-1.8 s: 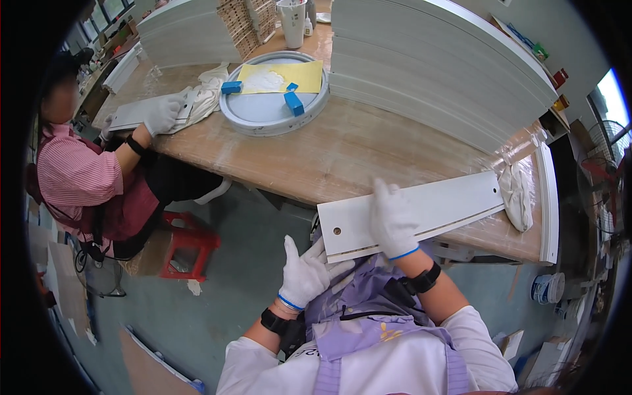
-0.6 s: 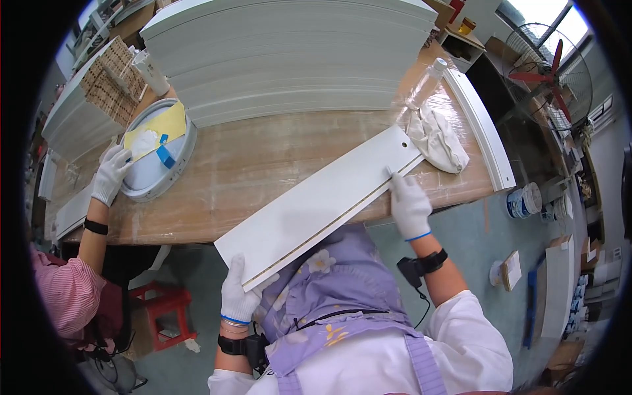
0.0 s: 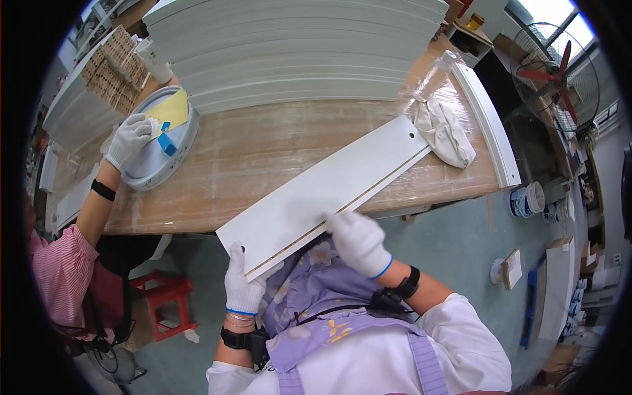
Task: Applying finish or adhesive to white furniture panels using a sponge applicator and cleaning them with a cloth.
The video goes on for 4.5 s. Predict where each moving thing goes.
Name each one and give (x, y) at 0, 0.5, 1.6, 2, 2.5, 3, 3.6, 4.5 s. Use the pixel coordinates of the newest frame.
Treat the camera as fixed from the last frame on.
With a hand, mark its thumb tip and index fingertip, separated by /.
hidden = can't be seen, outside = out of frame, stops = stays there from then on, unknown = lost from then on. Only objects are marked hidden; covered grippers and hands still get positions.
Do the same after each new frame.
white grooved furniture panel: (326, 196) (323, 198) (320, 196) (310, 203) (295, 208) (295, 208) (309, 209) (290, 213)
white wiping cloth: (444, 133) (444, 133) (444, 133) (444, 133) (444, 133) (446, 131) (250, 249) (258, 312)
small thin metal blade: (325, 214) (355, 184) (280, 230) (425, 146) (416, 125) (410, 107) stops
left hand: (231, 245)/(251, 235) (222, 250)/(250, 238) (237, 253)/(251, 243) (210, 268)/(222, 258) (186, 273)/(198, 266) (185, 266)/(200, 256) (187, 282)/(208, 259) (164, 272)/(204, 240)
right hand: (348, 219)/(339, 205) (357, 210)/(355, 195) (309, 237)/(298, 221) (410, 164)/(409, 153) (412, 140)/(414, 135) (455, 138)/(459, 128) (281, 251)/(263, 237) (272, 310)/(245, 303)

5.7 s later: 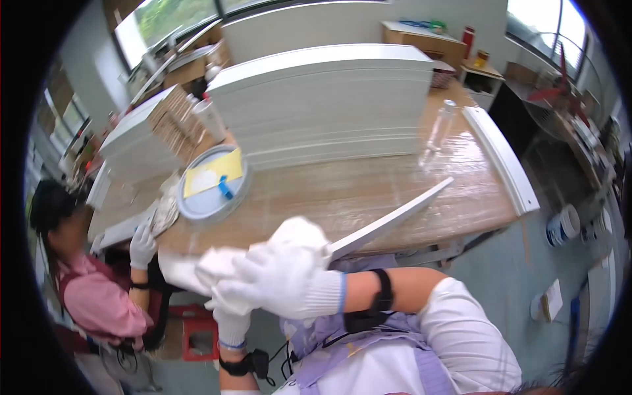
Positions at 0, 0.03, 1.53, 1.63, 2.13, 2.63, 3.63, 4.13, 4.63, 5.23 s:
white grooved furniture panel: (338, 249) (333, 250) (325, 234) (318, 235) (322, 241) (330, 252) (332, 252) (324, 256) stops
white wiping cloth: (252, 259) (255, 263) (456, 182) stops
blue sponge applicator: (225, 191) (225, 191) (225, 191) (225, 191) (251, 204) (317, 227) (347, 248) (321, 260) stops
left hand: (257, 293)/(250, 278) (253, 294)/(244, 280) (237, 265)/(253, 253) (242, 268)/(256, 257) (257, 269)/(273, 261) (262, 281)/(277, 275) stops
right hand: (274, 273)/(248, 257) (268, 278)/(245, 262) (274, 217)/(274, 207) (244, 205)/(249, 192) (256, 203)/(254, 198) (333, 222)/(322, 220) (352, 247)/(354, 231) (343, 268)/(318, 245) stops

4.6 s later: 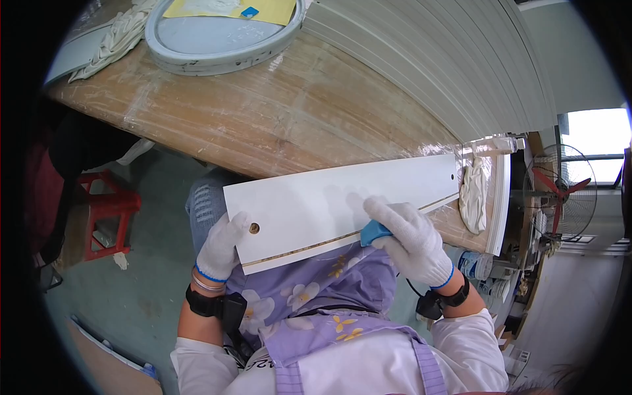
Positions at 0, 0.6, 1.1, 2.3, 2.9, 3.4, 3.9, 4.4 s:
white grooved furniture panel: (346, 207) (345, 207) (346, 204) (364, 223) (358, 221) (358, 221) (367, 194) (266, 196)
blue sponge applicator: (375, 233) (373, 233) (374, 233) (223, 202) (215, 210) (213, 195) (342, 189) (468, 186)
left hand: (240, 214)/(256, 203) (240, 214)/(256, 201) (216, 200)/(262, 188) (257, 238)/(287, 214) (261, 237)/(288, 212) (259, 239)/(285, 218) (234, 239)/(243, 218) (147, 254)/(153, 245)
right hand: (382, 243)/(370, 204) (383, 242)/(368, 205) (387, 241)/(372, 203) (264, 191)/(188, 164) (252, 196)/(174, 185) (250, 187)/(179, 169) (351, 197)/(345, 140) (470, 193)/(469, 178)

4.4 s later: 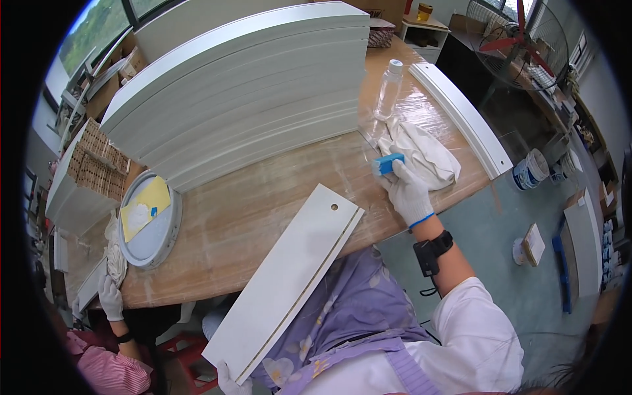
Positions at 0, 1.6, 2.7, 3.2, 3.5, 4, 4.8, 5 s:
white grooved furniture panel: (286, 281) (296, 298) (298, 287) (302, 286) (304, 285) (307, 284) (310, 283) (314, 282)
blue sponge applicator: (389, 164) (421, 200) (351, 217) (415, 213) (416, 209) (413, 214) (413, 222) (394, 246)
left hand: (223, 362)/(228, 355) (226, 360)/(206, 349) (223, 351)/(231, 340) (219, 353)/(233, 344) (221, 353)/(236, 346) (220, 347)/(232, 343) (219, 356)/(223, 346) outside
right hand: (397, 166)/(392, 150) (431, 189)/(408, 196) (369, 208)/(352, 210) (433, 208)/(420, 194) (427, 209)/(423, 190) (417, 221)/(421, 191) (410, 235)/(417, 213) (399, 254)/(402, 232)

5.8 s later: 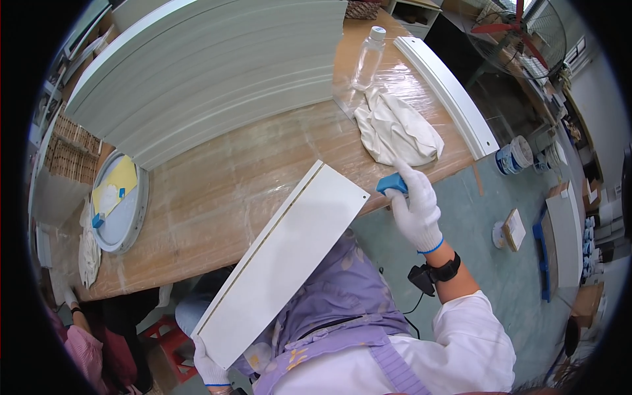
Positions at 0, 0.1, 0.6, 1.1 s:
blue sponge applicator: (392, 185) (389, 189) (345, 249) (324, 267)
right hand: (389, 196)/(395, 164) (392, 194)/(400, 162) (354, 256)/(346, 241) (339, 271)/(321, 263)

